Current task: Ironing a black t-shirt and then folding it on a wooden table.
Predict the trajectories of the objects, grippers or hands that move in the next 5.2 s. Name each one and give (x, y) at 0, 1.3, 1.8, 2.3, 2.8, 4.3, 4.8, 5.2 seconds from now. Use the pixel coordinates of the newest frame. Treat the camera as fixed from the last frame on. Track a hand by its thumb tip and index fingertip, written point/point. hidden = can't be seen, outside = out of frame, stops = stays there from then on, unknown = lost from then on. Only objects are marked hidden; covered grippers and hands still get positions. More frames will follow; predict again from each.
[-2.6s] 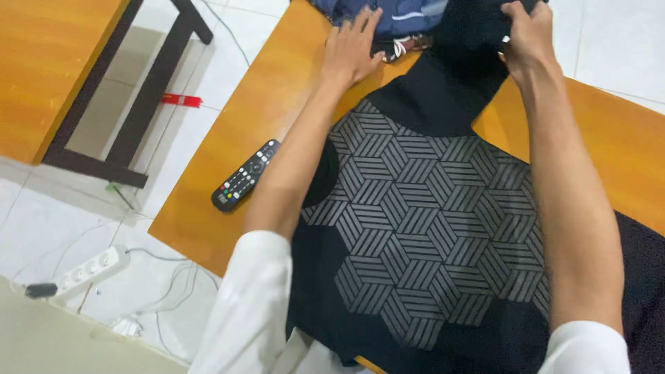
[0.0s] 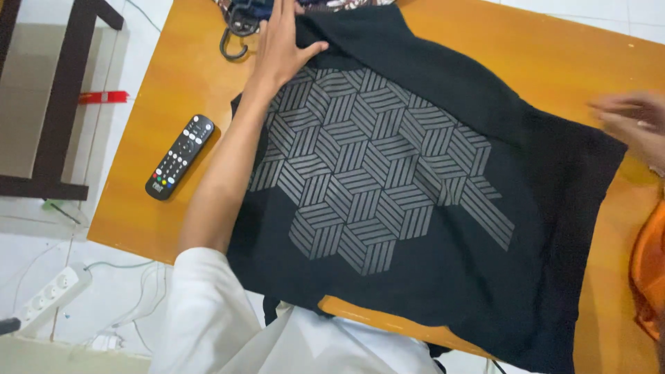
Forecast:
black long-sleeve shirt with geometric print: (405, 187) (401, 211) (402, 205) (400, 192) (411, 193) (396, 187) (396, 181) (413, 195)
bundle of navy and batik clothes on hangers: (265, 8) (265, 8) (265, 8) (265, 8) (265, 8) (265, 2) (271, 29) (271, 29)
left hand: (327, 43)/outside (311, 65)/(302, 61) (292, 95)/(304, 56) (291, 80)/(284, 74) (370, 44)/(372, 32) (228, 76)/(236, 59) (302, 48)/(306, 23) (336, 43)/(335, 27)
right hand: (564, 117)/(565, 97) (567, 139)/(576, 137) (562, 145)/(582, 137) (554, 121)/(570, 122) (535, 115)/(555, 111) (309, 27)/(307, 8) (517, 106)/(538, 88) (576, 121)/(606, 106)

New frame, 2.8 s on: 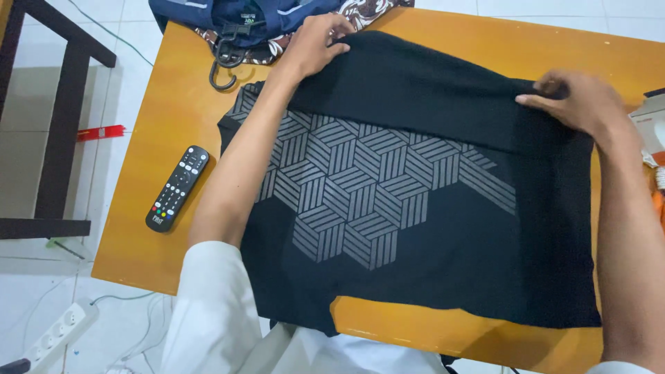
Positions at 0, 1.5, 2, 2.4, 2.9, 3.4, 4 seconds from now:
black long-sleeve shirt with geometric print: (405, 187) (390, 183) (389, 177) (408, 190) (399, 189) (422, 189) (414, 193)
white and orange iron: (650, 125) (650, 125) (650, 125) (650, 125) (650, 125) (650, 125) outside
bundle of navy and batik clothes on hangers: (265, 16) (245, 15) (250, 38) stops
left hand: (350, 47)/(351, 35) (218, 90)/(224, 73) (284, 56)/(286, 33) (318, 49)/(315, 34) (280, 94)/(282, 90) (349, 206)/(355, 154) (343, 124)/(336, 90)
right hand: (518, 100)/(538, 95) (291, 37)/(287, 19) (499, 92)/(517, 73) (561, 102)/(587, 85) (565, 131)/(557, 121) (562, 204)/(602, 163) outside

